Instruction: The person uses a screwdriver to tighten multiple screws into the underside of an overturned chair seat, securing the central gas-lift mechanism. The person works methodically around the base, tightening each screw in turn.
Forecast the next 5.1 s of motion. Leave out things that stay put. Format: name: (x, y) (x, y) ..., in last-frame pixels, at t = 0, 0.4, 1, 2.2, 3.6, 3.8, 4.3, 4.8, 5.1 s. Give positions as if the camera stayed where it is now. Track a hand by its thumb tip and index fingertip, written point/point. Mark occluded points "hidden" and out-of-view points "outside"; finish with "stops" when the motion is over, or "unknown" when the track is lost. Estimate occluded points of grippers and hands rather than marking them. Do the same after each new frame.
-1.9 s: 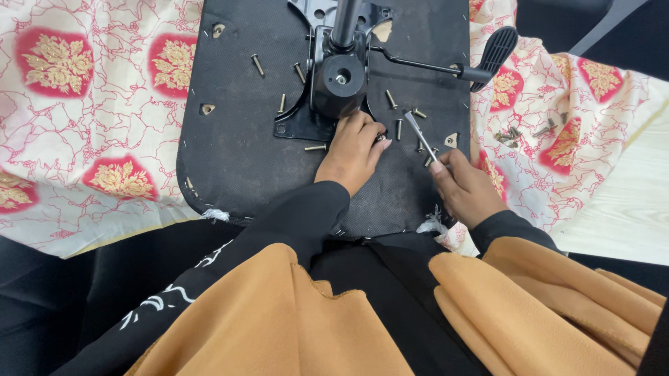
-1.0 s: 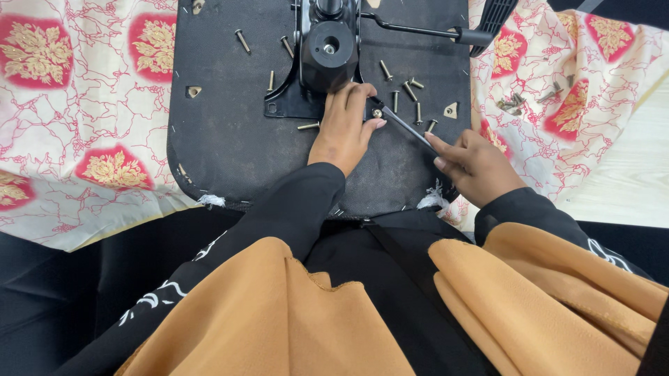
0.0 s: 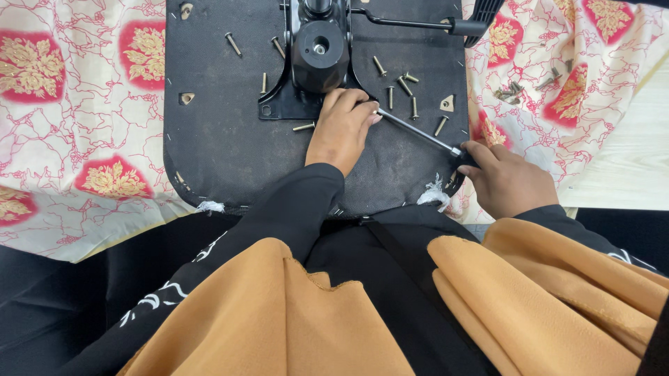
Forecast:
black-handled flathead screwdriver: (452, 149) (443, 152) (441, 149) (455, 151) (441, 166) (442, 167) (439, 165) stops
left hand: (376, 117)/(376, 102) (385, 116)/(394, 98) (418, 145)/(428, 139) (416, 153)/(458, 140) (408, 157)/(426, 144) (407, 158)/(424, 146) (405, 157)/(422, 146) (391, 130)/(401, 109) (376, 132)/(398, 106)
right hand: (462, 172)/(468, 148) (452, 172)/(446, 144) (451, 172)/(449, 146) (486, 185)/(469, 154) (457, 193)/(442, 169) (459, 192)/(442, 168) (459, 196)/(438, 168) (459, 207)/(440, 172) (463, 200)/(440, 173)

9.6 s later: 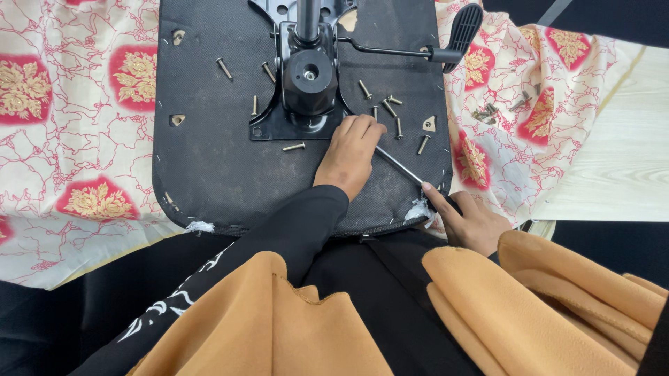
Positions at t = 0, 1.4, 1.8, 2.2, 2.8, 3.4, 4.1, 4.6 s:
black-handled flathead screwdriver: (422, 184) (420, 180) (419, 180) (417, 179) (418, 179) (417, 180) (416, 176) (408, 177)
left hand: (364, 148)/(384, 127) (365, 142)/(379, 123) (365, 140)/(378, 123) (363, 140)/(377, 121) (363, 140)/(379, 120) (365, 142)/(379, 122) (362, 137)/(375, 120) (364, 134)/(369, 116)
right hand: (449, 215)/(426, 185) (440, 215)/(422, 179) (435, 212)/(422, 181) (434, 211)/(422, 182) (477, 227)/(474, 194) (499, 236)/(501, 197) (444, 218)/(430, 185) (425, 214)/(412, 177)

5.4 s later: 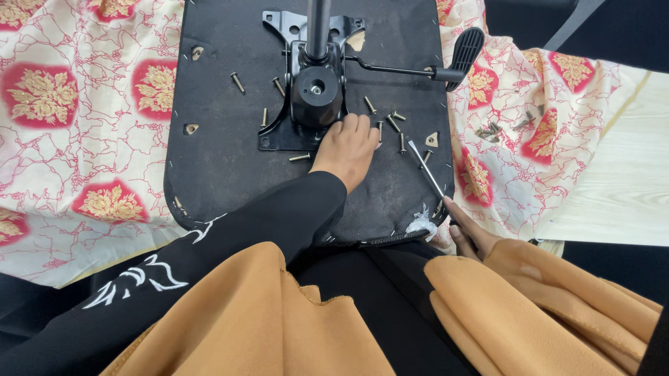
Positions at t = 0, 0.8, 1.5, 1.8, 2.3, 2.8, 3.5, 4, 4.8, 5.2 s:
black-handled flathead screwdriver: (442, 195) (438, 191) (418, 150) (408, 144) stops
left hand: (370, 142)/(366, 138) (364, 150)/(364, 136) (364, 149)/(362, 135) (375, 137)/(356, 139) (372, 135)/(355, 135) (362, 143)/(357, 135) (359, 150)/(359, 136) (362, 137)/(349, 144) (364, 144)/(357, 142) (358, 148)/(349, 143)
right hand: (485, 248)/(486, 206) (482, 242)/(486, 201) (422, 183)/(422, 151) (415, 177)/(411, 145) stops

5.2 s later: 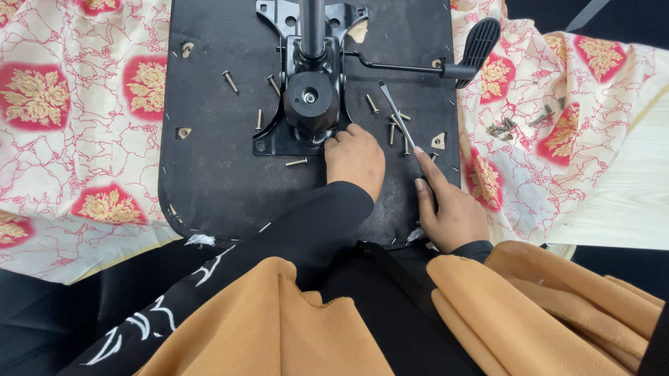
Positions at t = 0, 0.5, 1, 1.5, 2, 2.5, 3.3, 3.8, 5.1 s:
black-handled flathead screwdriver: (415, 148) (416, 150) (417, 150) (416, 151) (415, 151) (408, 146) (405, 145) (405, 146) (384, 132)
left hand: (364, 153)/(354, 147) (364, 148)/(358, 145) (363, 149)/(359, 145) (372, 144)/(359, 146) (372, 153)/(358, 150) (373, 157)/(362, 148) (363, 154)/(358, 146) (376, 146)/(358, 151) (360, 165)/(387, 148)
right hand: (419, 185)/(419, 149) (420, 186)/(419, 150) (420, 186)/(419, 149) (420, 187)/(420, 151) (419, 185)/(418, 151) (412, 179)/(412, 143) (410, 185)/(409, 142) (407, 186)/(408, 143) (407, 169)/(414, 139)

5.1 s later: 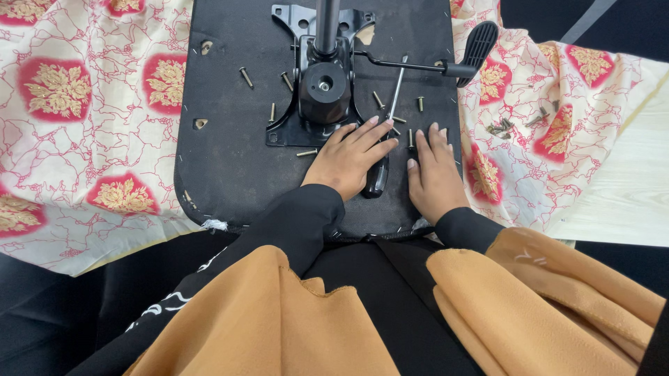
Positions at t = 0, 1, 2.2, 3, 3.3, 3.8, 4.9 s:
black gas-lift mechanism with lever: (324, 71) (324, 71) (324, 71) (328, 82) (324, 90) (327, 88) (330, 80)
left hand: (366, 158)/(393, 141) (367, 157)/(395, 140) (360, 149)/(383, 128) (357, 111)/(325, 76) (353, 118)/(323, 83) (353, 116)/(323, 79) (356, 115)/(327, 75)
right hand: (412, 163)/(419, 134) (436, 197)/(446, 163) (383, 147)/(388, 118) (381, 142)/(385, 117) (386, 142)/(395, 117) (388, 146)/(394, 123) (391, 141)/(396, 116)

